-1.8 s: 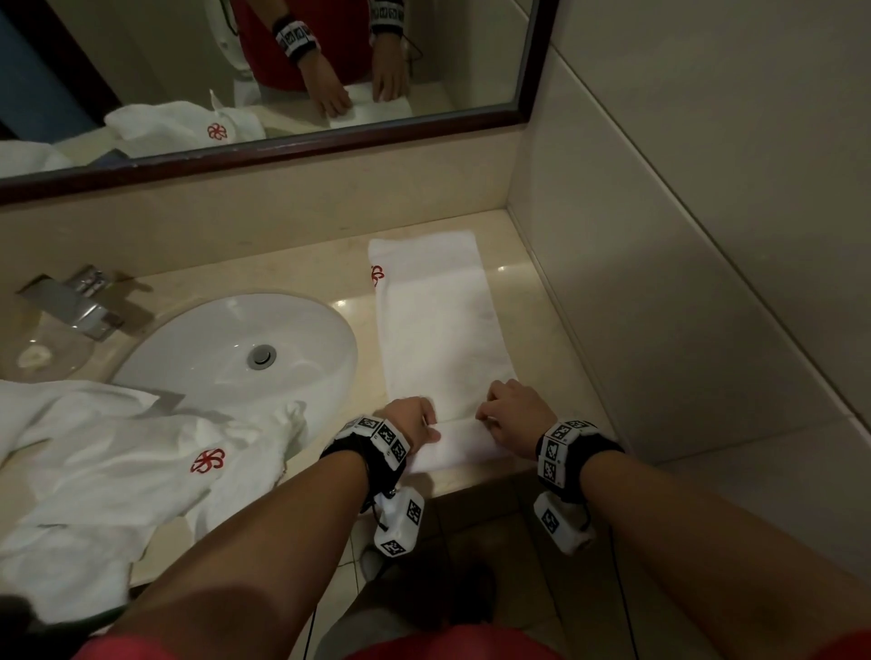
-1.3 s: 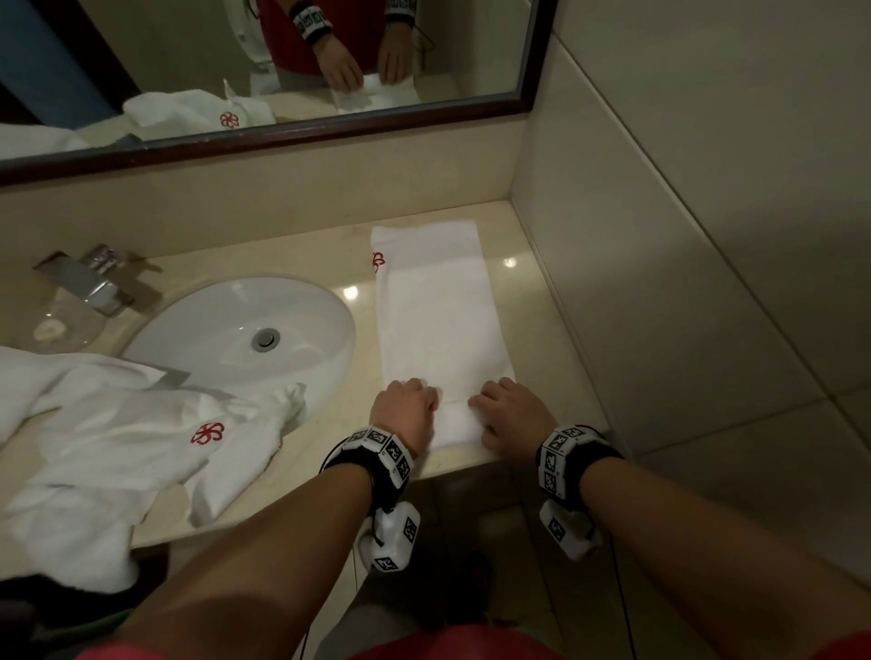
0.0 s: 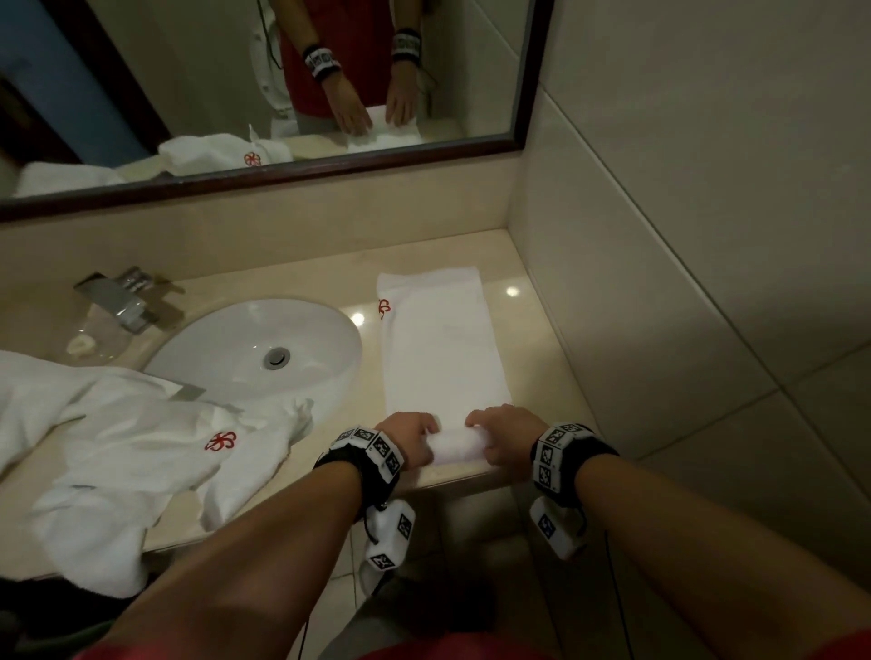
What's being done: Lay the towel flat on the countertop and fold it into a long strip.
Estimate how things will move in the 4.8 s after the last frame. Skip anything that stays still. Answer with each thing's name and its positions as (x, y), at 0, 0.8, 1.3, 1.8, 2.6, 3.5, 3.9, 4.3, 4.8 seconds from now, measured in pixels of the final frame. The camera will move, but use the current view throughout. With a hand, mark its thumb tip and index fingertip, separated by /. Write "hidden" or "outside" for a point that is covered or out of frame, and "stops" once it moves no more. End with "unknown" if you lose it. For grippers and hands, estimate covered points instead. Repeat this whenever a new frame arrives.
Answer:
left hand: (427, 452)/(435, 429) (415, 418)/(424, 411) (416, 414)/(417, 400) (433, 445)/(430, 409) (436, 451)/(434, 408) (428, 422)/(425, 417) (419, 404)/(415, 401) (417, 401)/(421, 399) (411, 400)/(425, 398)
right hand: (485, 448)/(468, 422) (473, 409)/(469, 402) (472, 404)/(460, 390) (485, 446)/(475, 416) (487, 449)/(470, 405) (472, 416)/(471, 400) (467, 395)/(468, 392) (468, 391)/(458, 386) (482, 413)/(475, 400)

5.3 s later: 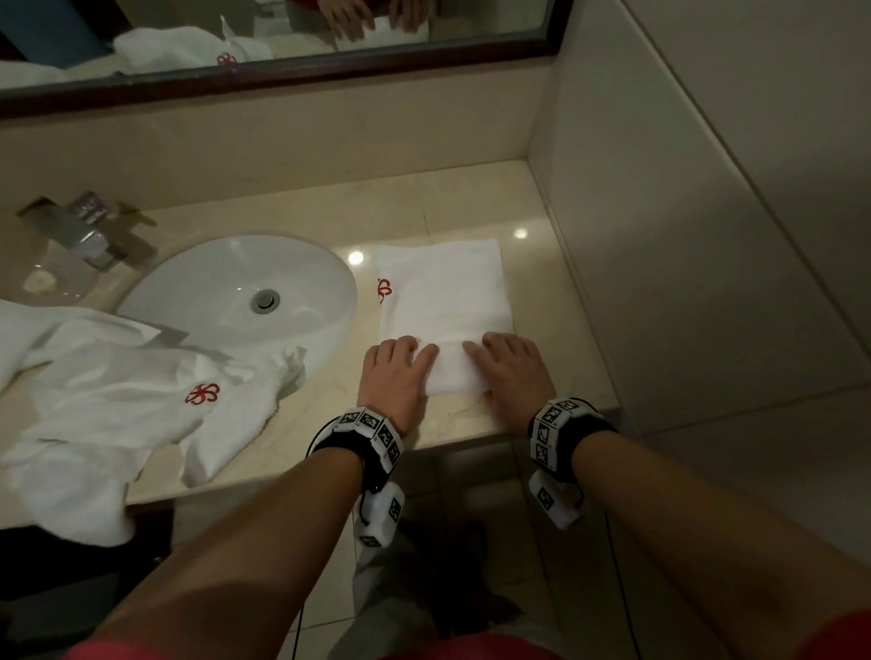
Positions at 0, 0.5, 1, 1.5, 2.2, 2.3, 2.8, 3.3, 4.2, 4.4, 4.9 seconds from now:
white towel with red flower logo: (445, 318) (443, 329) (442, 345) (437, 349) (437, 343) (437, 341) (440, 345) (441, 351) (437, 359) (434, 356) (428, 344)
left hand: (416, 402)/(430, 355) (425, 405)/(432, 355) (420, 395)/(426, 365) (410, 367)/(411, 356) (397, 349)/(410, 336) (398, 350)/(409, 335) (419, 398)/(419, 349) (409, 393)/(418, 352) (416, 390)/(419, 349) (417, 382)/(415, 347) (416, 342)/(408, 324)
right hand: (489, 394)/(470, 348) (487, 399)/(471, 355) (474, 399)/(468, 355) (463, 381)/(464, 351) (467, 354)/(457, 336) (470, 354)/(458, 330) (465, 393)/(467, 354) (480, 385)/(464, 347) (469, 380)/(464, 343) (463, 368)/(466, 339) (461, 332)/(460, 318)

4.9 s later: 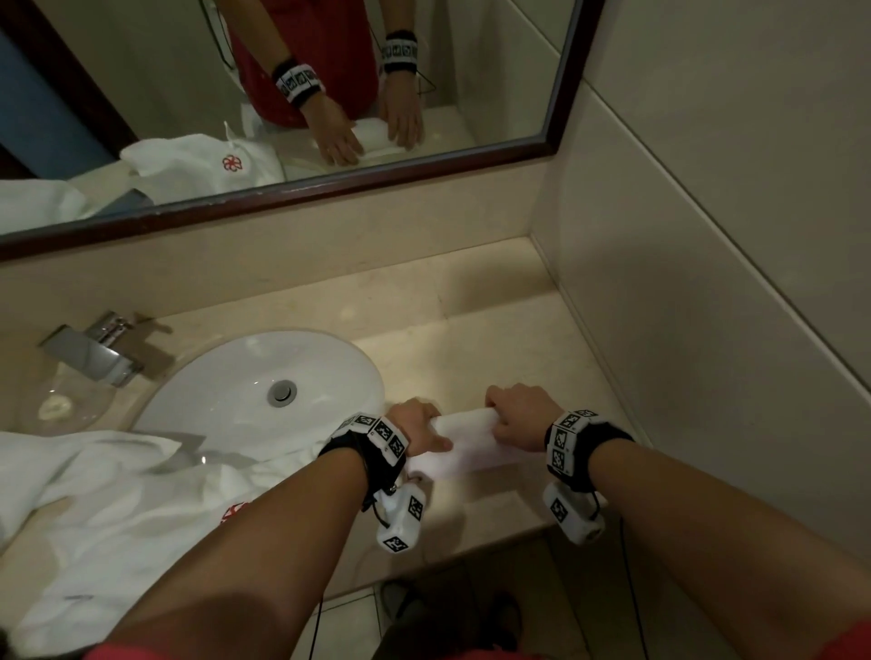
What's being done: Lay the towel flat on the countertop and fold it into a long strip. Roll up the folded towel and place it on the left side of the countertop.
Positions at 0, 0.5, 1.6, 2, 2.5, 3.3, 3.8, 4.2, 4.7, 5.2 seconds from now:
white towel with red flower logo: (465, 440) (466, 440) (474, 435) (339, 457) outside outside outside outside outside outside
left hand: (454, 440)/(441, 418) (450, 439)/(438, 417) (459, 433)/(437, 416) (332, 451)/(325, 428) outside outside outside outside outside outside
right hand: (498, 425)/(493, 408) (495, 436)/(480, 412) (469, 458)/(472, 436) (324, 494)/(324, 459) outside outside outside outside outside outside

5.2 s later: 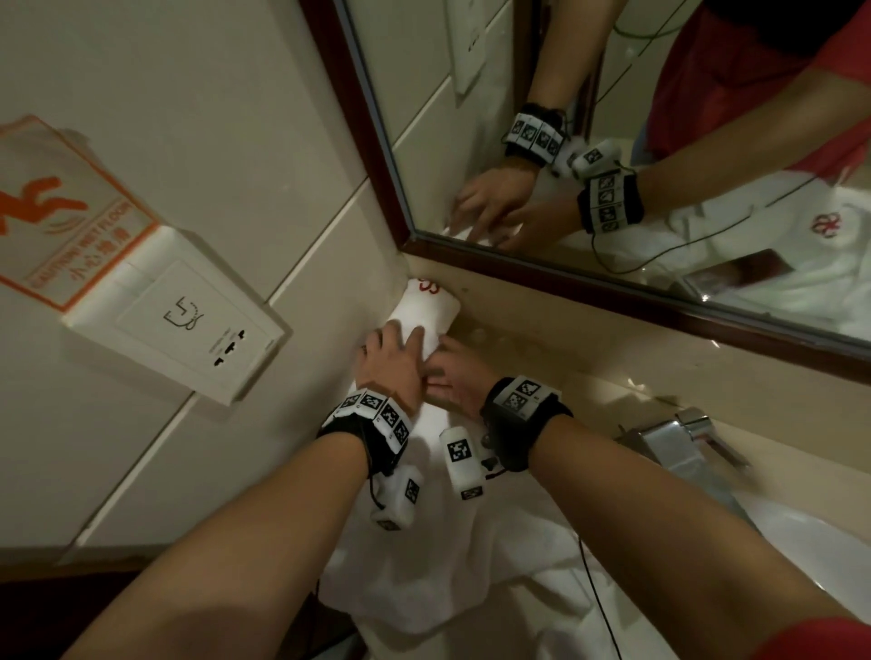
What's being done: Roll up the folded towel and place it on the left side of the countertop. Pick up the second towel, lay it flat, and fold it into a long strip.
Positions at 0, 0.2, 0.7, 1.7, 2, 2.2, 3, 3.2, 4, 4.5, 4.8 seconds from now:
white towel with red flower logo: (408, 340) (406, 342) (397, 368) (397, 368) (397, 368) (397, 368) (397, 368) (397, 368) hidden hidden hidden
white towel with red flower logo: (612, 612) (612, 612) (612, 612) (651, 636) (657, 653) outside outside outside hidden hidden hidden
left hand: (422, 362)/(417, 324) (431, 380)/(429, 336) (547, 491)/(568, 462) outside outside outside unknown
right hand: (422, 376)/(413, 344) (443, 383)/(434, 370) (611, 535)/(596, 505) outside outside outside unknown

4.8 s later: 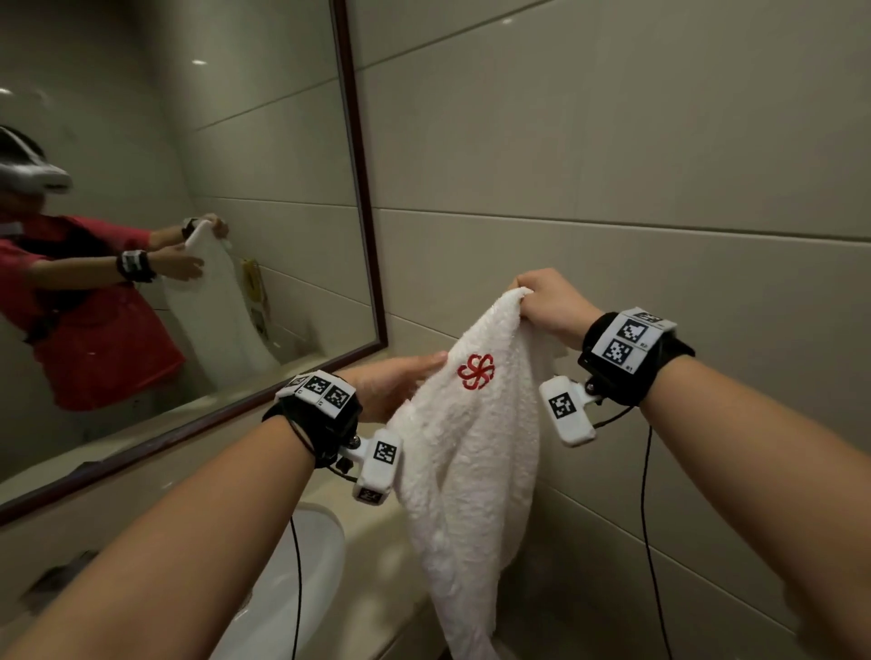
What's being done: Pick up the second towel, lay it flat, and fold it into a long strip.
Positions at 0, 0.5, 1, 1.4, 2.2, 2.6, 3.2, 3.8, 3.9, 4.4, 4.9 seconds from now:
white towel with red flower logo: (472, 463) (473, 477) (434, 513) (392, 519) (405, 482) (412, 498) (395, 494) stops
left hand: (455, 369)/(459, 400) (374, 400)/(358, 397) (338, 477)/(341, 465) (291, 462)/(298, 459) (295, 445)/(291, 450) (293, 469)/(292, 468) (287, 456)/(279, 465) (334, 447)/(326, 443) (342, 450)/(327, 444) stops
right hand: (521, 308)/(509, 312) (532, 342)/(518, 348) (483, 389)/(485, 388) (460, 404)/(451, 405) (402, 378)/(398, 385) (394, 405)/(398, 415) (376, 399)/(379, 407) (381, 418)/(379, 409) (382, 421)/(382, 411) (379, 417)/(384, 406) (381, 415)/(383, 403)

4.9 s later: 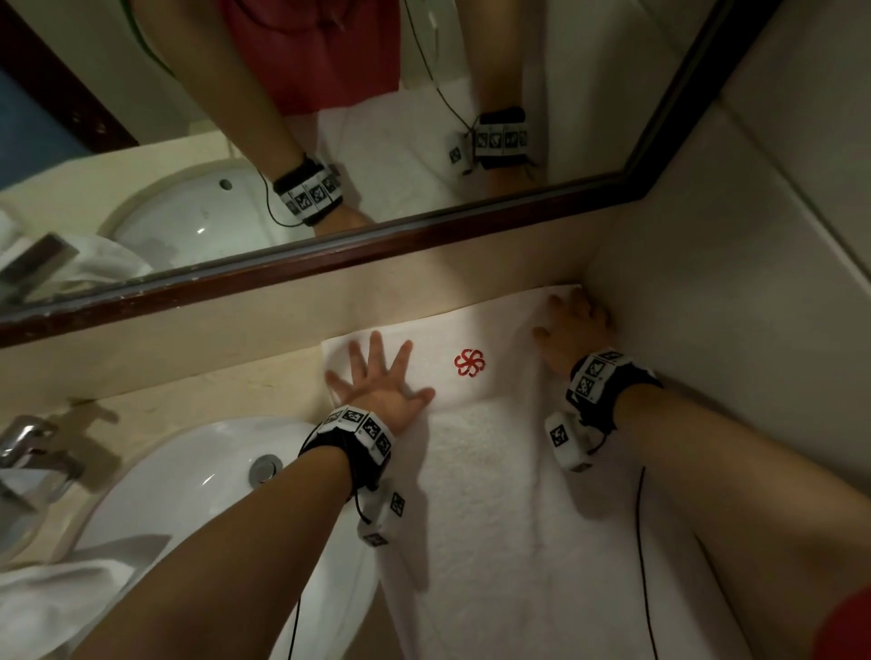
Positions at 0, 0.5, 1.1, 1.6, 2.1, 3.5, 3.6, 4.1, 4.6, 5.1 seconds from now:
white towel with red flower logo: (504, 476) (510, 505) (510, 505) (510, 505) (516, 524) (510, 545) (513, 542) (531, 533) (566, 537) (577, 534)
left hand: (432, 388)/(408, 341) (417, 438)/(409, 389) (408, 642)/(428, 590) outside outside outside (408, 654)/(404, 655) (471, 610)/(463, 593) (630, 582)/(611, 550) (694, 566)/(673, 543)
right hand: (536, 328)/(552, 295) (554, 416)/(568, 372) outside outside outside outside outside outside outside outside

